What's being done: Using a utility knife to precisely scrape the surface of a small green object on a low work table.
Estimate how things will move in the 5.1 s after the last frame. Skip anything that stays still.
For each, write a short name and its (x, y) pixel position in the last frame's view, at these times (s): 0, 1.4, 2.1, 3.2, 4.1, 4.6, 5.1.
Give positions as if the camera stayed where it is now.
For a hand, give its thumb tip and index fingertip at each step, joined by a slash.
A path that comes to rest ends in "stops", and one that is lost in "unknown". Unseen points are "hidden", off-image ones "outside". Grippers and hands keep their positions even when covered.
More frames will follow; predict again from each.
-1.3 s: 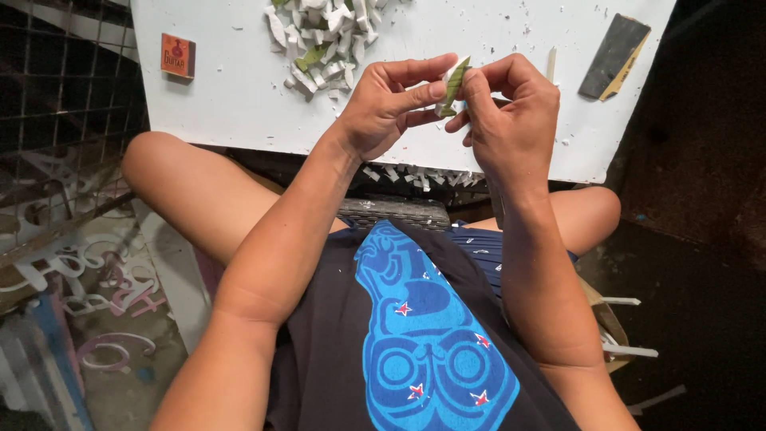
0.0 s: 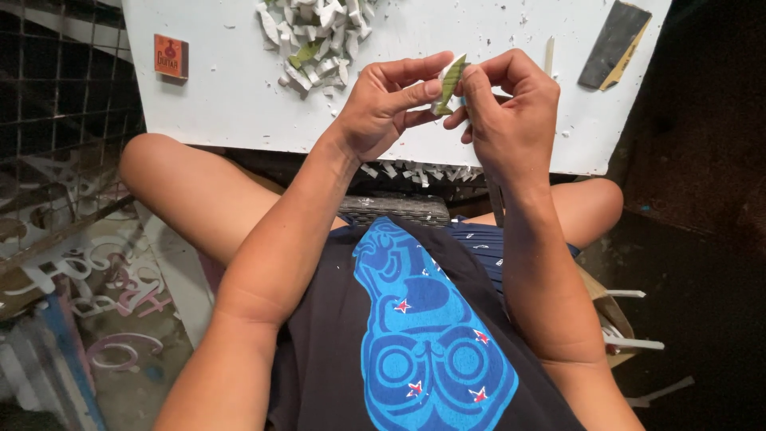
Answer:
long knife with brown tape-wrapped handle: (492, 187) (482, 153) (481, 170) stops

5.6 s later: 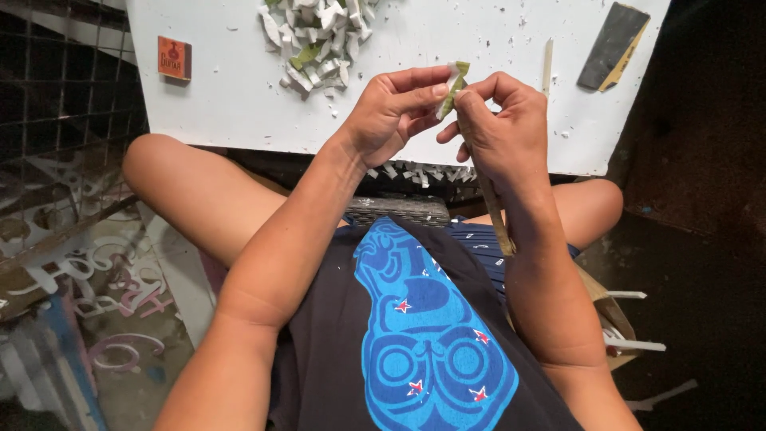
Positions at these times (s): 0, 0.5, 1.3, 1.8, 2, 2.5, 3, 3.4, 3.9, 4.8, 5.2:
long knife with brown tape-wrapped handle: (486, 184) (487, 185) (487, 185) (487, 185) (486, 184) (485, 187) (484, 188) (481, 175) (488, 185) (510, 147) (492, 154)
left hand: (439, 95)/(451, 73) (439, 92)/(452, 72) (442, 91)/(455, 71) (441, 88)/(454, 68) (440, 89)/(455, 67) (442, 89)/(454, 67) (442, 86)/(454, 66) (440, 92)/(453, 71) (441, 95)/(454, 73) (434, 94)/(445, 68) (433, 99)/(448, 89)
right hand: (458, 95)/(463, 109) (461, 92)/(467, 110) (461, 94)/(466, 108) (460, 93)/(465, 105) (461, 92)/(466, 104) (457, 97)/(460, 108) (454, 106)/(463, 124) (473, 87)/(475, 104) (465, 94)/(470, 109) (540, 68)/(536, 78) (475, 87)/(470, 92)

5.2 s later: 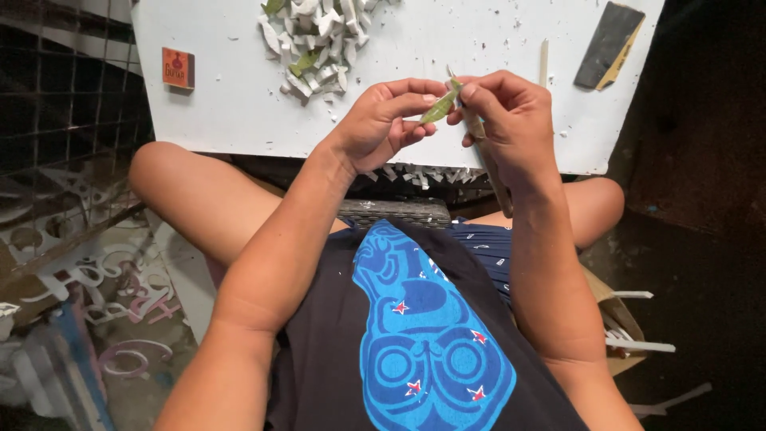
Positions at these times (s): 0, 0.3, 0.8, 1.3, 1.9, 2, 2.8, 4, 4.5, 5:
small green and white foam cutout: (442, 104) (447, 94) (451, 79) (447, 86) (435, 81) (433, 80) (456, 61) (453, 83) (447, 74) (435, 90)
long knife with brown tape-wrapped handle: (486, 156) (483, 157) (471, 158) (458, 175) (475, 176) (484, 192) (467, 159) (474, 159) (471, 169) (465, 162)
left hand: (427, 103)/(441, 93) (437, 112)/(438, 86) (439, 93)/(438, 63) (439, 104)/(442, 57) (430, 90)/(435, 51) (429, 89)/(434, 46) (448, 86)/(446, 60) (437, 94)/(437, 88) (440, 86)/(438, 92) (427, 74)/(440, 70)
right hand: (466, 90)/(462, 94) (474, 86)/(468, 89) (480, 83)/(473, 91) (474, 97)/(464, 103) (458, 108)/(461, 111) (472, 100)/(476, 105) (467, 80)/(460, 88) (462, 86)/(457, 88) (454, 88)/(449, 88) (451, 88)/(447, 94)

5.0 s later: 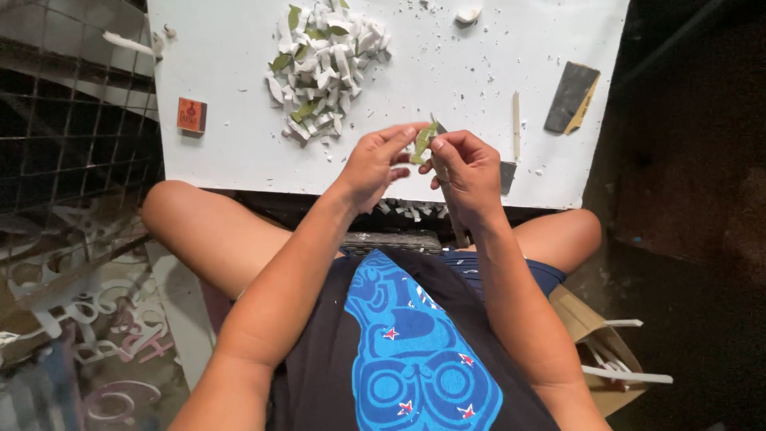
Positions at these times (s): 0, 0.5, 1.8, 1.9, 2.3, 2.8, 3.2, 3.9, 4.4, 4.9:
small green and white foam cutout: (423, 142) (419, 146) (426, 151) (426, 151) (427, 152) (429, 155) (428, 155) (431, 156) (431, 156) (427, 151)
long knife with brown tape-wrapped handle: (451, 204) (464, 219) (465, 225) (466, 225) (466, 229) (469, 230) (466, 228) (466, 223) (464, 222) (471, 223)
left hand: (415, 130)/(427, 126) (410, 137)/(424, 131) (419, 143)/(430, 133) (419, 143)/(430, 132) (419, 144)/(430, 133) (422, 146)/(432, 136) (421, 146)/(431, 136) (422, 147)/(433, 137) (422, 148)/(433, 138) (419, 142)/(432, 130)
right hand: (436, 141)/(433, 146) (445, 140)/(443, 151) (439, 141)/(435, 151) (439, 142)/(436, 152) (439, 145)/(435, 155) (440, 149)/(435, 159) (441, 154)/(437, 160) (446, 152)/(443, 160) (444, 150)/(443, 161) (452, 152)/(450, 160)

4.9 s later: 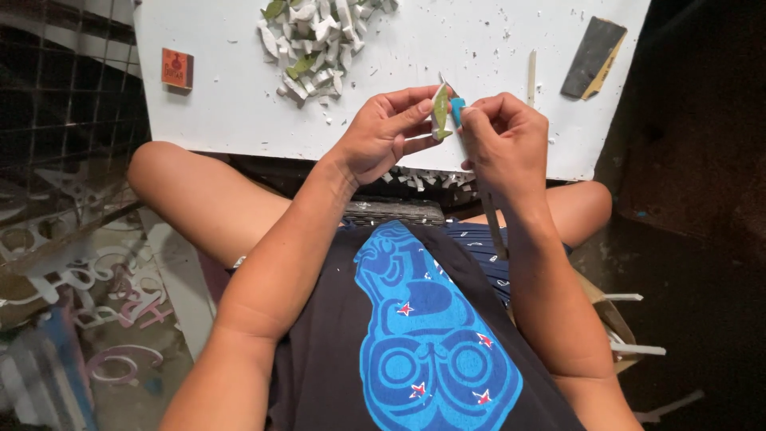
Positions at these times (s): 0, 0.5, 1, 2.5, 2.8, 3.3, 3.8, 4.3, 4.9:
long knife with brown tape-wrapped handle: (486, 196) (476, 195) (477, 196) (477, 197) (482, 198) (480, 183) (471, 187) (472, 197) (473, 199)
left hand: (432, 102)/(446, 89) (429, 102)/(445, 90) (433, 105)/(447, 92) (431, 112)/(448, 96) (430, 112)/(446, 94) (424, 106)/(440, 93) (432, 113)/(443, 98) (438, 116)/(446, 100) (435, 122)/(448, 101)
right hand: (469, 114)/(466, 124) (458, 114)/(457, 127) (459, 112)/(459, 123) (457, 114)/(459, 128) (457, 117)/(458, 125) (476, 108)/(474, 118) (462, 116)/(464, 131) (455, 117)/(454, 134) (451, 113)/(452, 127)

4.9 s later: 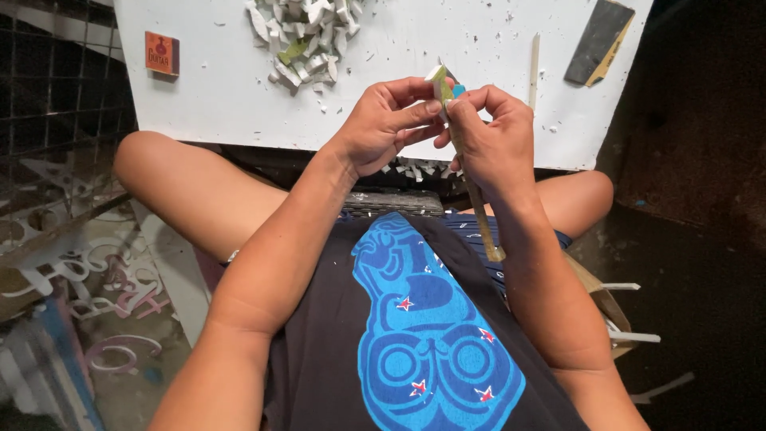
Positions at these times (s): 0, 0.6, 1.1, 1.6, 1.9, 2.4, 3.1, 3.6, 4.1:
long knife with brown tape-wrapped handle: (474, 192) (473, 191) (476, 189) (478, 189) (478, 188) (475, 186) (475, 167) (476, 168) (478, 178)
left hand: (436, 111)/(449, 89) (435, 110)/(446, 92) (436, 111)/(445, 91) (436, 111)/(445, 93) (434, 110)/(444, 90) (436, 111)/(447, 93) (432, 104)/(449, 82) (429, 101)/(444, 81) (428, 97)/(443, 74)
right hand: (452, 102)/(453, 116) (449, 98)/(452, 116) (446, 97)/(454, 117) (447, 99)/(454, 117) (448, 104)/(455, 119) (447, 99)/(455, 117) (476, 85)/(478, 96) (475, 88)/(479, 99) (463, 93)/(470, 99)

